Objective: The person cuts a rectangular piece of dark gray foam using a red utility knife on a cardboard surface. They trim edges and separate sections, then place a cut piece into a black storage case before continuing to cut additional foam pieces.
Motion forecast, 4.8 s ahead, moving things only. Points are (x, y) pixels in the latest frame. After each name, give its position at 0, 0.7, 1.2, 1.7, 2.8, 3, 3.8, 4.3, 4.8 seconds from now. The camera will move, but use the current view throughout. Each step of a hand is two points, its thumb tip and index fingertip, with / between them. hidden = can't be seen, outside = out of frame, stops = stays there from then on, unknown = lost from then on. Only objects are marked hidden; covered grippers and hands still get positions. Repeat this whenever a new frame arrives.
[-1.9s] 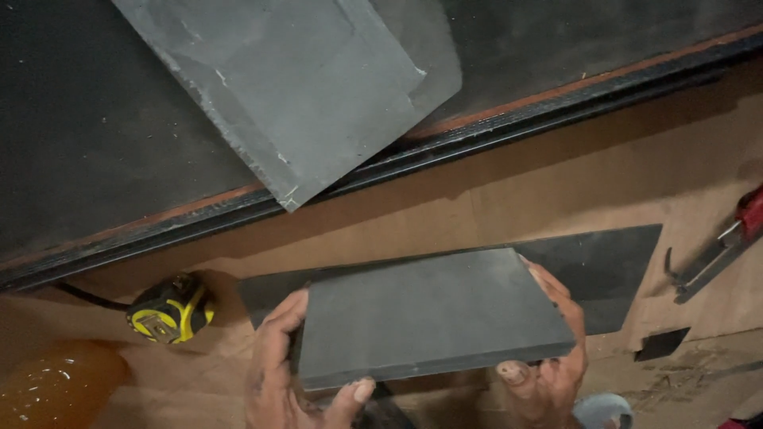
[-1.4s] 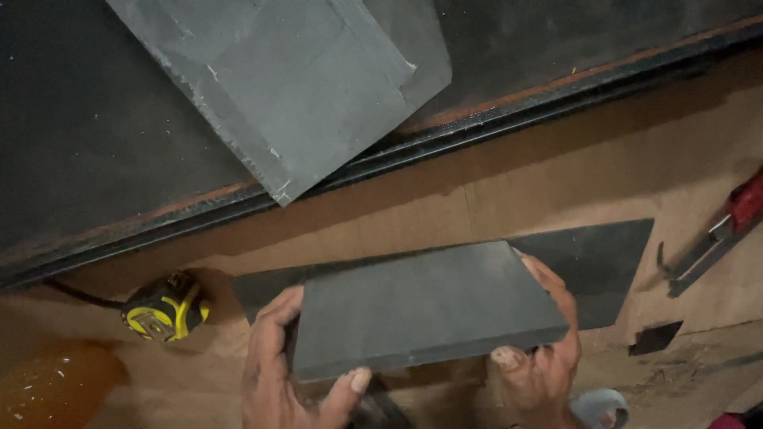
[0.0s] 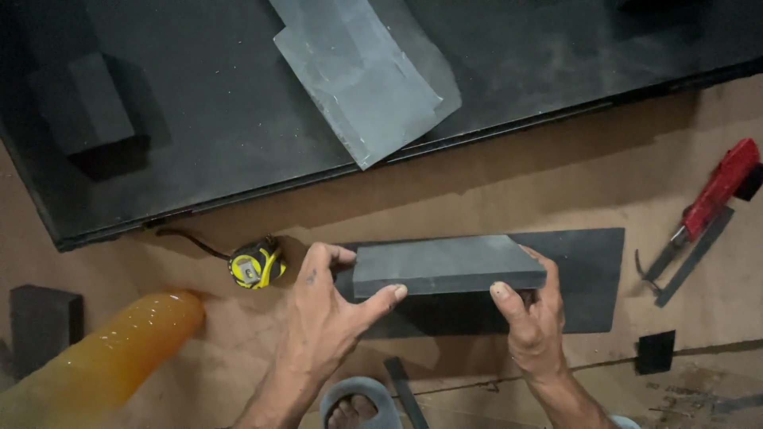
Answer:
thick gray foam block: (444, 266) (437, 262) (442, 271) (436, 274) (443, 272) (441, 271) (435, 268) (407, 282) (290, 391)
dark gray foam sheet: (477, 298) (477, 298) (477, 298) (477, 298) (477, 298) (477, 298) (477, 298) (475, 299) (498, 276)
red utility knife: (708, 205) (573, 269) (468, 318) (435, 301) (507, 303) (544, 296) (600, 289) (567, 348) (625, 319)
thin foam offcut strip: (695, 256) (695, 256) (622, 360) (558, 291) (633, 304) (687, 302) (728, 237) (658, 337) (706, 323)
left hand: (396, 289)/(351, 267) (395, 271)/(377, 251) (395, 275)/(380, 265) (393, 277)/(380, 268) (398, 277)/(384, 266) (398, 279)/(381, 262) (395, 276)/(377, 264) (341, 302)/(339, 271) (240, 415)/(232, 406)

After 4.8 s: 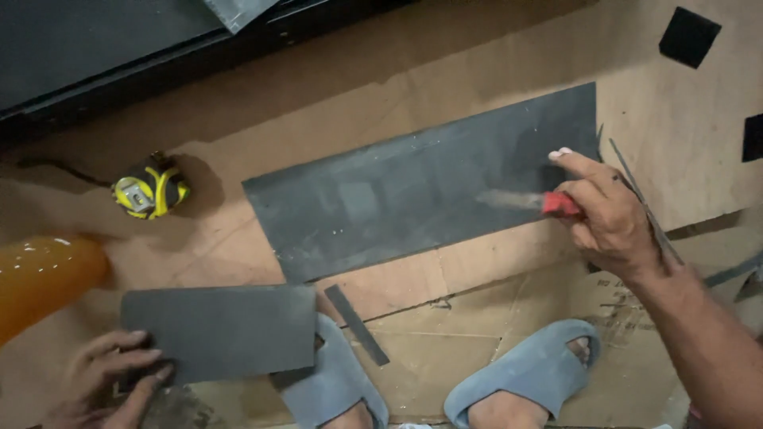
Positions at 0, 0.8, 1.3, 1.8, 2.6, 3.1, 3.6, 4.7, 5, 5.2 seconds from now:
dark gray foam sheet: (432, 182) (433, 179) (432, 179) (430, 179) (431, 178) (430, 177) (429, 177) (432, 191) (450, 181) (438, 184)
red utility knife: (560, 205) (482, 200) (479, 204) (478, 201) (478, 195) (479, 201) (481, 204) (520, 224) (403, 244) (392, 239)
thin foam offcut strip: (645, 205) (607, 180) stops
left hand: (163, 363)/(150, 353) (423, 196)/(440, 155) (419, 193)/(438, 151) (418, 193)/(437, 153) (419, 196)/(438, 151) (417, 195)/(438, 151) (419, 196)/(439, 151) (288, 209)/(258, 178) (326, 212)/(315, 179) (312, 210)/(327, 182)
right hand: (566, 203)/(559, 193) (488, 237)/(489, 205) (486, 239)/(485, 208) (484, 236)/(485, 204) (488, 234)/(481, 201) (492, 239)/(482, 204) (495, 245)/(486, 206) (524, 256)/(529, 202) (417, 284)/(413, 247) (403, 272)/(396, 238)

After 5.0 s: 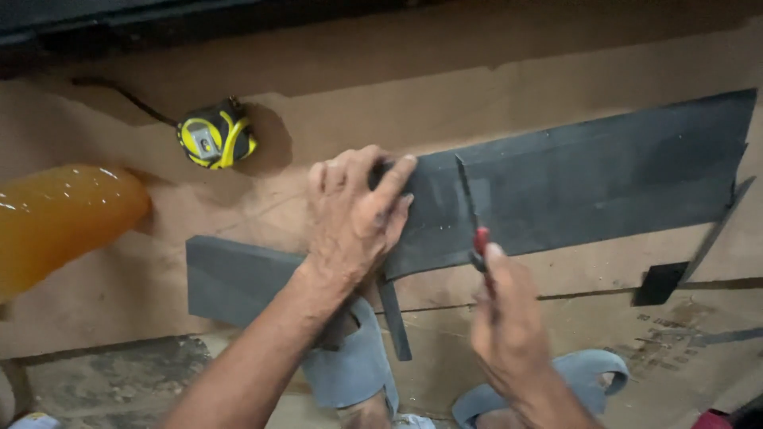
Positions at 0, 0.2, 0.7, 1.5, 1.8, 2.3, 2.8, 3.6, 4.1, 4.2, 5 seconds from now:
dark gray foam sheet: (548, 191) (541, 192) (532, 191) (529, 191) (530, 190) (537, 190) (492, 209) (483, 203) (481, 204) (481, 204) (490, 204)
red utility knife: (482, 247) (468, 238) (462, 236) (459, 234) (460, 238) (460, 246) (534, 214) (512, 167) (511, 168) stops
left hand: (405, 197)/(408, 160) (395, 192)/(423, 166) (388, 197)/(424, 163) (392, 193)/(424, 162) (394, 189)/(424, 162) (393, 194)/(425, 165) (374, 176)/(411, 147) (367, 177)/(397, 153) (370, 172)/(396, 153) (368, 171)/(396, 152) (364, 178)/(398, 154)
right hand: (487, 290)/(496, 253) (471, 274)/(476, 239) (466, 274)/(467, 238) (471, 275)/(463, 237) (471, 284)/(465, 244) (471, 291)/(464, 249) (567, 238)/(547, 214) (572, 171)/(519, 170) (570, 171)/(518, 168) (570, 172)/(518, 168) (590, 189)/(516, 175)

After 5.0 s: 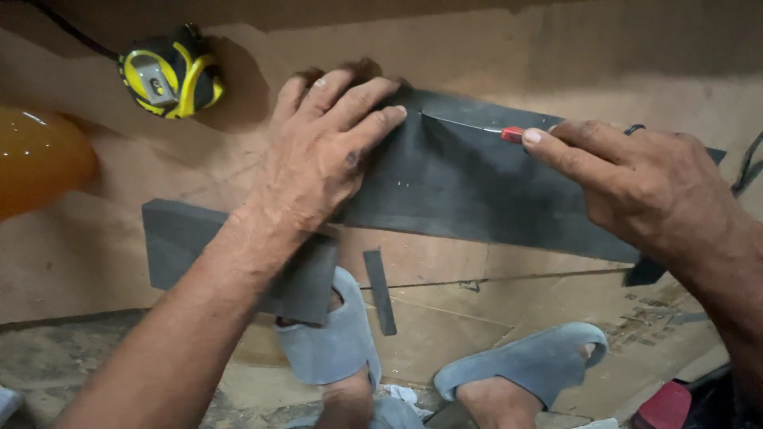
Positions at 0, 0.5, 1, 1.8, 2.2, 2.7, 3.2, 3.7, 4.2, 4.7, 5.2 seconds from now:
dark gray foam sheet: (501, 173) (506, 176) (504, 176) (506, 181) (506, 181) (505, 182) (510, 183) (558, 218) (534, 202) (625, 290) hidden
red utility knife: (521, 137) (539, 141) (564, 145) (605, 155) (630, 161) (656, 166) (671, 169) (561, 138) outside outside outside
narrow dark foam strip: hidden hidden hidden hidden hidden hidden hidden (527, 156) outside hidden hidden
left hand: (356, 137)/(398, 109) (355, 140)/(397, 111) (362, 142)/(398, 112) (371, 134)/(400, 118) (368, 139)/(400, 117) (370, 141)/(399, 117) (370, 139)/(403, 115) (413, 177)/(421, 164) (363, 187)/(409, 165) (504, 225)/(586, 98) unknown
right hand: (612, 160)/(532, 140) (634, 163)/(552, 144) (651, 166)/(576, 150) (688, 170)/(618, 160) (718, 174)/(642, 161) (747, 185)/(674, 166) outside/(688, 169) (531, 157)/(559, 145) outside outside outside

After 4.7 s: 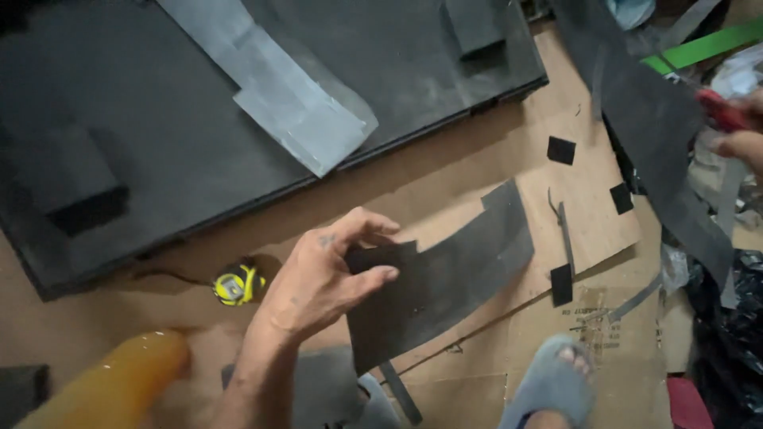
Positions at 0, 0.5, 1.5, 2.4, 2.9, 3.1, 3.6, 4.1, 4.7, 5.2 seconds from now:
dark gray foam sheet: (435, 280) (410, 204) outside outside outside (418, 9) (414, 24) (415, 17) outside outside
red utility knife: (721, 110) (602, 107) (566, 123) stops
left hand: (394, 276)/(395, 236) (377, 187)/(374, 154) outside outside outside outside outside outside outside outside
right hand: (716, 143)/(729, 107) (587, 119)/(592, 127) (519, 64)/(500, 53) (528, 70)/(512, 56) (509, 96)/(497, 73) (508, 101)/(494, 79) (508, 105)/(490, 80) (504, 96)/(489, 76) (511, 83)/(503, 64) (527, 72)/(518, 60)

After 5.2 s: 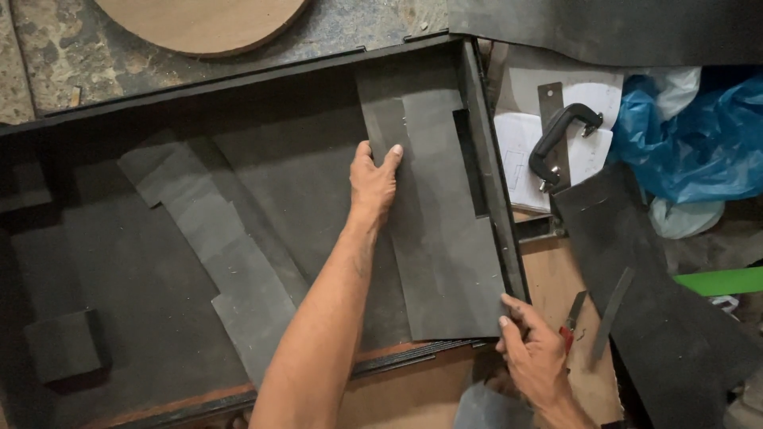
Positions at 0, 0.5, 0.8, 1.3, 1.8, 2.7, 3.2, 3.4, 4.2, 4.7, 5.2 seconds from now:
dark gray foam sheet: (432, 205) (433, 206) (434, 203) (434, 203) (432, 204) (433, 206) (442, 204) (441, 186) outside outside outside
notched gray foam sheet with pale patches: (223, 248) (223, 248) (223, 248) (223, 248) (223, 248) (223, 248) (223, 248) (223, 248) (236, 282) (364, 393) (397, 403)
left hand: (397, 145)/(391, 149) (401, 145)/(391, 148) (409, 156)/(392, 151) (411, 156)/(390, 149) (410, 159)/(390, 150) (410, 161)/(389, 151) (410, 169)/(389, 161) (382, 166)/(359, 145) outside outside outside
right hand: (505, 322)/(503, 297) (507, 327)/(506, 303) (508, 331)/(511, 306) (511, 333)/(511, 310) (508, 334)/(509, 309) (510, 335)/(508, 311) (515, 330)/(516, 324) (504, 346)/(516, 328) (317, 339)/(317, 290) outside/(463, 402) (496, 391)/(469, 363)

